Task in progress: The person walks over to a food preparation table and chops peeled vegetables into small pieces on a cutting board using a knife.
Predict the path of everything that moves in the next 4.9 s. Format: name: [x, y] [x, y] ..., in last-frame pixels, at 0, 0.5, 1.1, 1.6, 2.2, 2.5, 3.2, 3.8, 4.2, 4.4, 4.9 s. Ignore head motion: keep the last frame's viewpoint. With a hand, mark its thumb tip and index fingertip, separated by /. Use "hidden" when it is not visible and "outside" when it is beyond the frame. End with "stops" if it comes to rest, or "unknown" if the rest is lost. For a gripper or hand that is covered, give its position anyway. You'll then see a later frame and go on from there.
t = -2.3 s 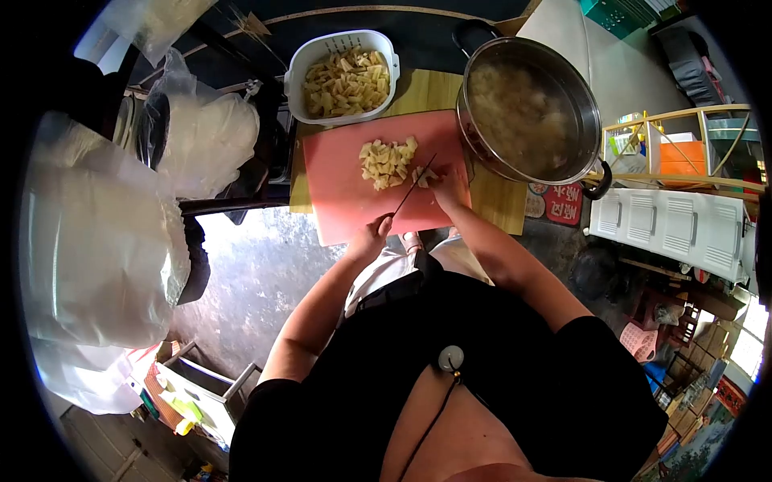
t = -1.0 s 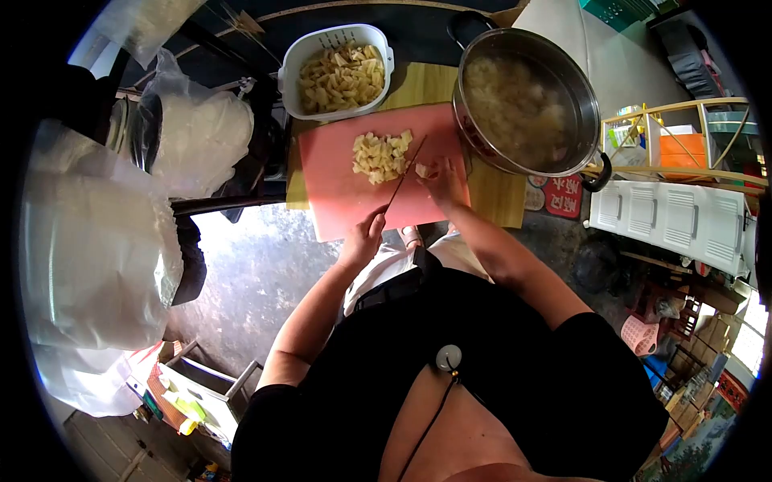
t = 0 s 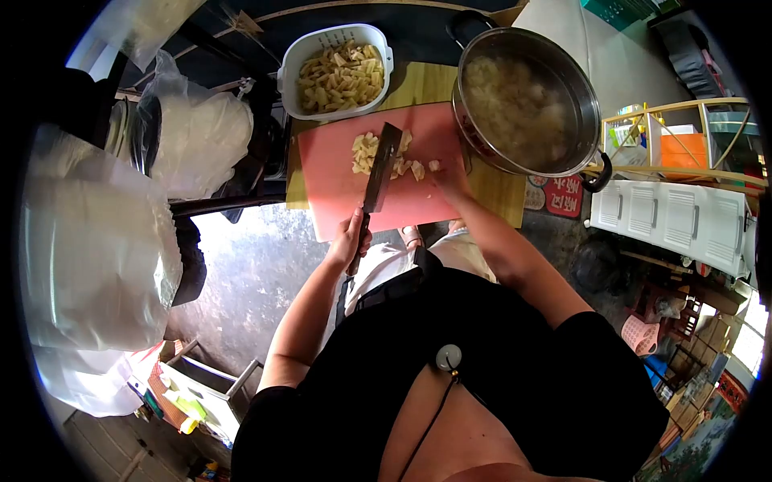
cleaver with dark handle: [375, 187] [403, 193] [371, 193] [343, 197] [348, 194] [456, 138] [335, 214] [370, 190] [465, 113] [490, 108] [369, 157]
pile of chopped potato pieces: [375, 154] [375, 154] [375, 154] [360, 151] [345, 146] [497, 74] hidden hidden hidden hidden hidden
small potato chunk: [434, 166] [431, 170] [427, 162] [419, 163] [419, 163] hidden hidden hidden hidden hidden hidden
left hand: [358, 208]/[365, 227] [384, 222]/[382, 216] [348, 215]/[358, 237] [325, 216]/[341, 242] [334, 216]/[363, 222] [434, 142]/[450, 178] [322, 241]/[345, 238] [355, 212]/[373, 240] [436, 139]/[452, 172] [459, 127]/[474, 167] [342, 189]/[374, 205]
right hand: [430, 169]/[436, 158] [428, 171]/[434, 162] [420, 168]/[424, 155] [356, 161]/[357, 130] [333, 158]/[338, 130] [467, 74]/[489, 60] [393, 155]/[392, 134] [353, 178]/[355, 158] [490, 94]/[493, 82] [519, 100]/[521, 90] [524, 100]/[530, 88]

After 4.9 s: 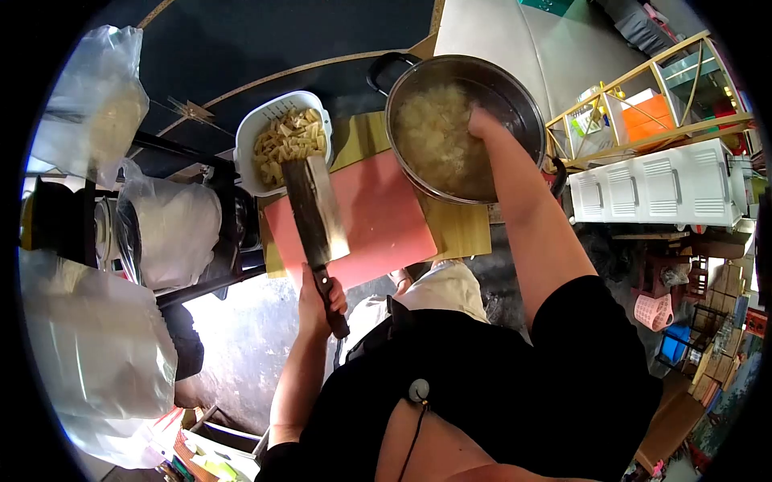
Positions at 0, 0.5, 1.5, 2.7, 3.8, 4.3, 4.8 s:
cleaver with dark handle: [317, 229] [315, 248] [314, 258] [311, 251] [306, 257] [310, 262] [339, 251]
long peeled potato: hidden [498, 122] [362, 219] stops
left hand: [299, 263]/[331, 271] [301, 272]/[318, 295] [309, 285]/[317, 288] [308, 282]/[315, 275] [302, 288]/[316, 296] [305, 292]/[318, 299] [329, 286]/[337, 280]
right hand: [466, 124]/[472, 109] [505, 126]/[510, 103] [374, 234]/[375, 207] [347, 203]/[347, 179] [276, 174]/[268, 162] [307, 164]/[298, 150] [367, 234]/[363, 207]

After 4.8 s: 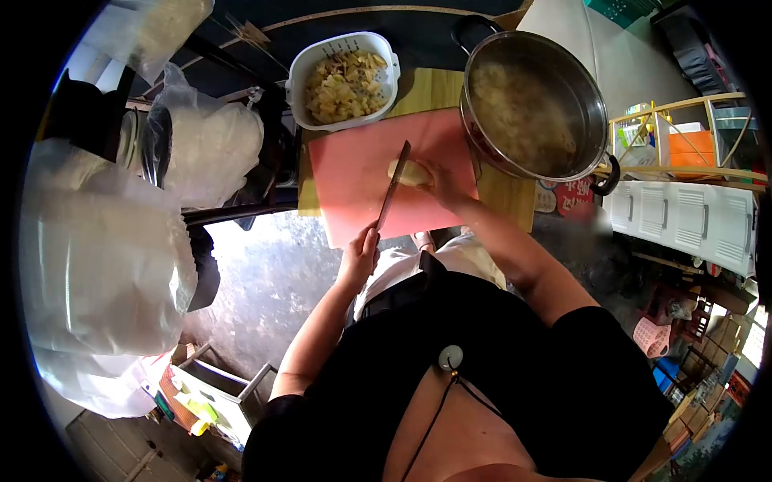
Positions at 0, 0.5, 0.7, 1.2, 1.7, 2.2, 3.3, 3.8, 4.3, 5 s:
cleaver with dark handle: [390, 196] [396, 193] [393, 189] [382, 186] [365, 193] [374, 194] [374, 210] [370, 213] [387, 225] [362, 189]
long peeled potato: [410, 172] [407, 172] [407, 173] [410, 174] [425, 139] stops
oval peeled potato: hidden hidden hidden hidden hidden hidden [568, 94] [571, 107] [541, 80] [421, 158]
left hand: [374, 230]/[381, 227] [376, 229]/[378, 222] [375, 225]/[381, 221] [367, 216]/[374, 220] [352, 229]/[364, 229] [370, 233]/[383, 247] [362, 252]/[376, 260] [362, 255]/[375, 262] [370, 265]/[370, 254] [353, 219]/[358, 218]
right hand: [418, 186]/[418, 158] [414, 189]/[417, 168] [420, 186]/[422, 165] [422, 184]/[424, 158] [545, 95]/[548, 98] [517, 94]/[509, 106] [569, 89]/[564, 85] [574, 124]/[573, 98] [538, 99]/[536, 64] [420, 173]/[420, 143]

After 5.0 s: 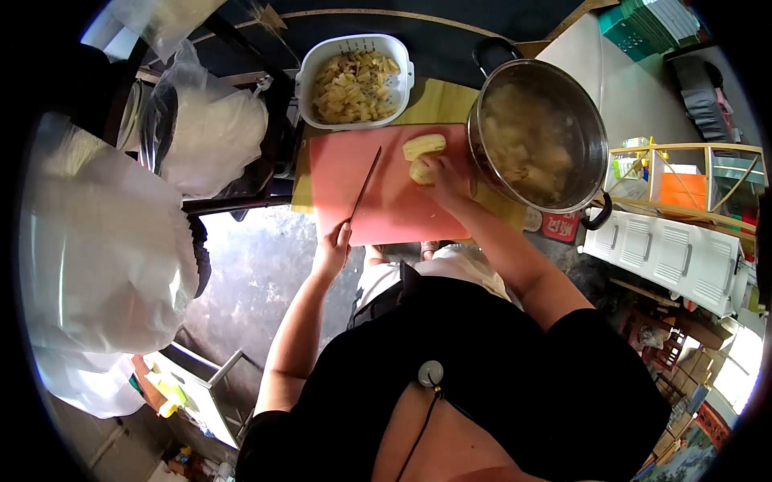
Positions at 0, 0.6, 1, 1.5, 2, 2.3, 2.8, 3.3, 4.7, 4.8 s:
cleaver with dark handle: [361, 195] [380, 212] [382, 204] [373, 209] [387, 211] [380, 210] [387, 212] [377, 214] [394, 219] [389, 217]
oval peeled potato: [422, 171] [397, 187] [392, 180] [398, 192] [398, 186] [398, 192] [401, 194] stops
left hand: [349, 225]/[353, 223] [374, 249]/[374, 240] [379, 237]/[367, 222] [366, 247]/[369, 240] [381, 246]/[375, 234] [376, 241]/[373, 237] [379, 249]/[378, 243] [370, 254]/[373, 248] [390, 257]/[381, 245] [385, 253]/[376, 244]
right hand: [419, 185]/[423, 156] [398, 201]/[404, 178] [387, 197]/[394, 182] [397, 189]/[391, 186] [396, 201]/[399, 188] [390, 211]/[393, 195] [395, 204]/[404, 187] stops

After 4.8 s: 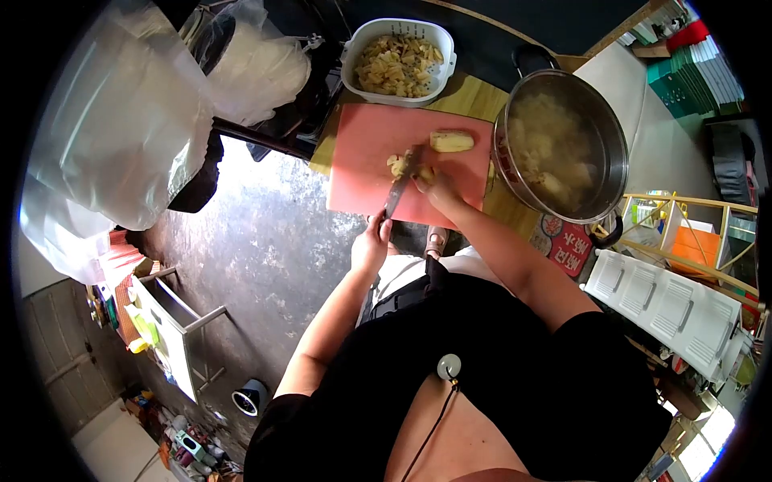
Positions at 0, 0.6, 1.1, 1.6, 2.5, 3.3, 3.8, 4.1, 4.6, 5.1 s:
cleaver with dark handle: [401, 189] [414, 193] [400, 190] [406, 188] [411, 199] [400, 195] [396, 203] [407, 202] [408, 191] [418, 203]
oval peeled potato: [423, 175] [432, 179] [428, 178] [436, 174] [434, 177] [428, 180] [431, 176] [456, 178] [436, 177] [436, 173]
left hand: [388, 222]/[382, 213] [398, 227]/[393, 215] [387, 211]/[397, 230] [389, 229]/[391, 220] [390, 230]/[394, 226] [390, 227]/[385, 218] [377, 228]/[383, 243] [385, 223]/[389, 237] [390, 232]/[392, 222] [403, 238]/[395, 223]
right hand: [415, 181]/[428, 171] [421, 176]/[421, 174] [434, 168]/[424, 181] [430, 185]/[446, 162] [425, 185]/[434, 171] [422, 185]/[437, 173] [428, 177]/[430, 171] [458, 173]/[455, 171] [432, 182]/[440, 168] [437, 172]/[434, 169]

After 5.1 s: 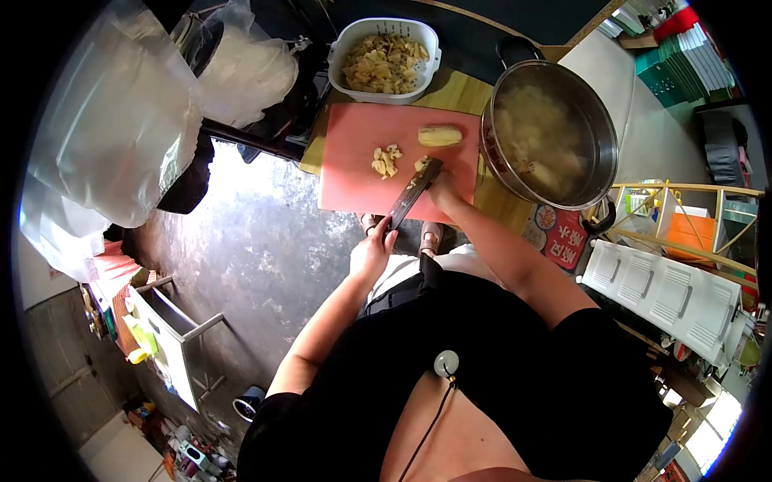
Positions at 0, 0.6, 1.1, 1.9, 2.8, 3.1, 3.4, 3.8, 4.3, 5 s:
cleaver with dark handle: [409, 198] [407, 197] [386, 192] [388, 193] [407, 207] [399, 190] [412, 194] [389, 193] [418, 193] [411, 196]
oval peeled potato: [426, 167] [427, 177] [430, 178] [433, 177] [452, 176] [431, 176] stops
left hand: [395, 233]/[386, 218] [388, 233]/[388, 226] [374, 228]/[375, 222] [379, 226]/[377, 216] [386, 231]/[390, 240] [379, 219]/[382, 226] [392, 224]/[393, 221] [380, 222]/[379, 214] [397, 227]/[396, 222] [390, 225]/[393, 226]
right hand: [427, 166]/[423, 164] [421, 184]/[426, 177] [426, 177]/[431, 171] [433, 176]/[439, 174] [457, 171]/[458, 172] [430, 176]/[437, 168] [431, 178]/[440, 167] [430, 178]/[433, 170] [431, 174]/[439, 167] [422, 189]/[440, 170]

